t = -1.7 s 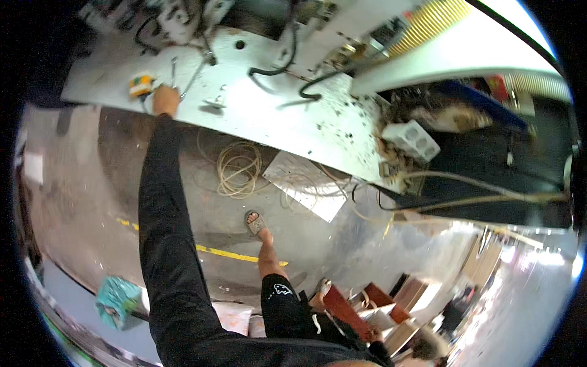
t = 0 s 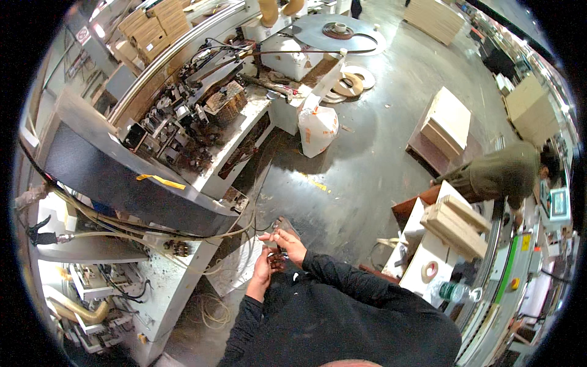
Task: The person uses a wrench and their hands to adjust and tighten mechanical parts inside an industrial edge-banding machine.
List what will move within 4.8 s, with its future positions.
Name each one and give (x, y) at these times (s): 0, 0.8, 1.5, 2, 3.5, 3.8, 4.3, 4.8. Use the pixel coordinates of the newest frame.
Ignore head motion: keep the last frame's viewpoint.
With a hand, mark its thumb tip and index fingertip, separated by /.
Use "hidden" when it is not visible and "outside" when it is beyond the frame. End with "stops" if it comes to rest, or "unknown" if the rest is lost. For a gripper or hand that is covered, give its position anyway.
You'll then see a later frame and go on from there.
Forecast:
silver combination wrench: (271, 239) (257, 121) (197, 87) (186, 82) hidden hidden (181, 99) (185, 90)
left hand: (264, 246)/(280, 250) (244, 128)/(247, 132) (184, 75)/(187, 81) (184, 79)/(182, 80) (194, 81)/(190, 81) (190, 81)/(185, 85) (176, 99)/(175, 103) (183, 85)/(180, 89)
right hand: (277, 233)/(271, 239) (274, 109)/(270, 111) (210, 92)/(208, 92) (204, 109)/(205, 105) (197, 113)/(201, 112) (196, 112)/(198, 114) (199, 113)/(203, 115) (200, 110)/(203, 109)

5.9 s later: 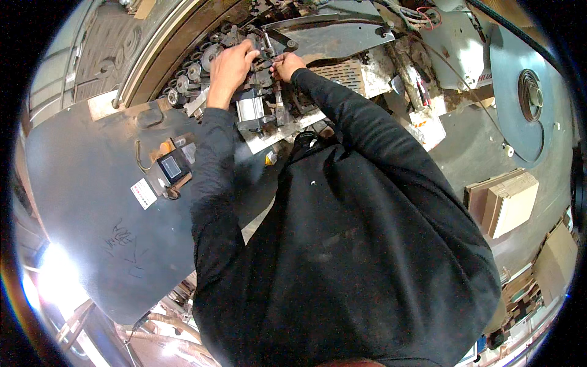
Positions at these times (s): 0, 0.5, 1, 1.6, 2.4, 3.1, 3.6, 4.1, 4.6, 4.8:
silver combination wrench: (261, 58) (261, 70) (267, 77) (283, 62) stops
left hand: (259, 52)/(249, 50) (247, 71)/(241, 74) (263, 70)/(265, 75) (288, 53)/(291, 59) (281, 58)/(285, 61) (286, 56)/(291, 62) (285, 57)/(291, 59) (288, 54)/(285, 57) stops
right hand: (273, 64)/(274, 63) (276, 59)/(274, 61) (281, 55)/(278, 60) (286, 48)/(290, 49) (280, 55)/(282, 46) (318, 26)/(308, 9) (313, 23)/(315, 12) (306, 23)/(317, 13) (302, 23)/(316, 10) (302, 30)/(311, 16)

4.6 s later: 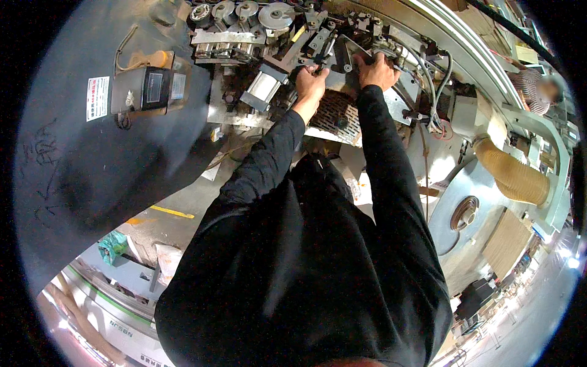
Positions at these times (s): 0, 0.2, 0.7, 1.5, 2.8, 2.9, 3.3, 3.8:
silver combination wrench: (311, 71) (309, 70) (315, 71) (319, 69) (322, 71) stops
right hand: (357, 56)/(377, 58) (359, 64)/(377, 63) (337, 64)/(330, 60) (334, 67)/(327, 59) (372, 69)/(384, 65) stops

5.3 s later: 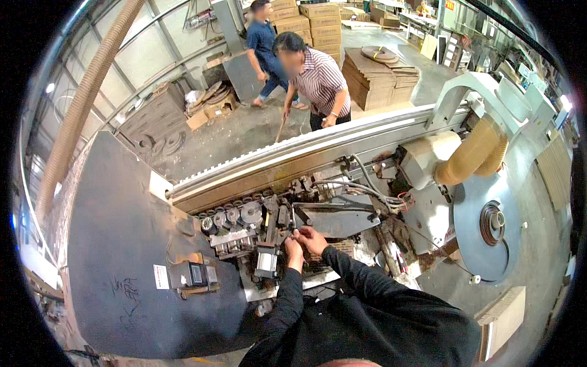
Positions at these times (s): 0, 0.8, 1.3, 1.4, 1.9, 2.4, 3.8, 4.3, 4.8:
right hand: (297, 235)/(302, 228) (310, 219)/(307, 216) (310, 222)/(306, 217) (310, 224)/(304, 221) (307, 229)/(304, 234) (307, 225)/(303, 221) (313, 217)/(304, 219) (329, 210)/(331, 194) (326, 204)/(329, 196)

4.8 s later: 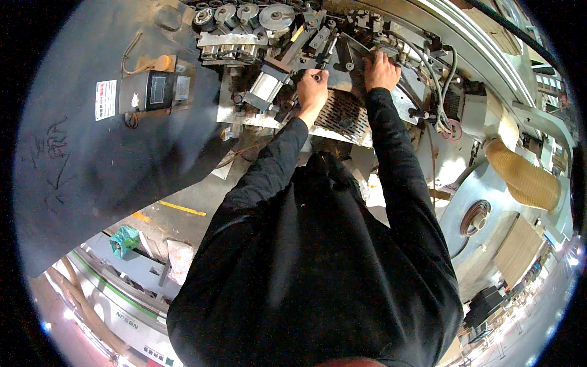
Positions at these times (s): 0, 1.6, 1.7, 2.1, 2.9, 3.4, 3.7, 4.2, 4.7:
silver combination wrench: (316, 77) (317, 75) (317, 76) (323, 73) (331, 113) (288, 117) (269, 97) (243, 79) (321, 89)
left hand: (326, 72)/(318, 73) (331, 70)/(317, 69) (331, 71)/(317, 69) (333, 69)/(319, 67) (328, 108)/(325, 110) (283, 113)/(285, 116) (244, 88)/(259, 95) (207, 63)/(222, 61) (290, 87)/(290, 85)
right hand: (368, 60)/(377, 55) (363, 58)/(377, 53) (363, 58)/(376, 53) (359, 54)/(379, 55) (368, 57)/(392, 59) (334, 66)/(344, 75) (340, 66)/(343, 75) (330, 73)/(332, 83) (338, 66)/(328, 65)

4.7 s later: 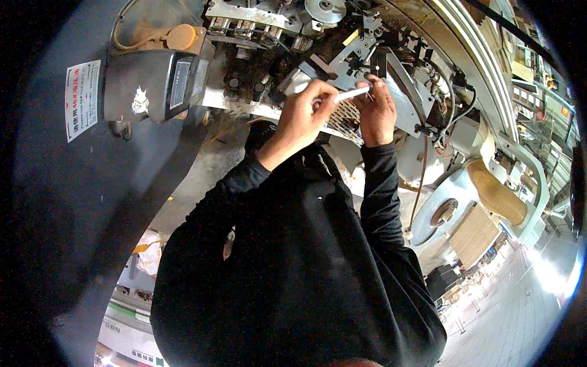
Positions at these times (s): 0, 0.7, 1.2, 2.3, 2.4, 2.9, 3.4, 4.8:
silver combination wrench: (345, 95) (363, 172) (348, 172) (338, 115) (338, 115) (338, 115) (338, 115) hidden
left hand: (336, 100)/(333, 96) (348, 11)/(339, 12) outside/(327, 8) (270, 71)/(251, 68) (272, 71)/(254, 68) (293, 85)/(279, 79) (319, 91)/(305, 84) (400, 156)/(400, 142)
right hand: (381, 85)/(369, 79) (390, 150)/(382, 145) (371, 167)/(368, 163) (363, 121)/(366, 125) (366, 121)/(367, 124) (376, 123)/(375, 127) (375, 128)/(375, 131) (397, 149)/(393, 149)

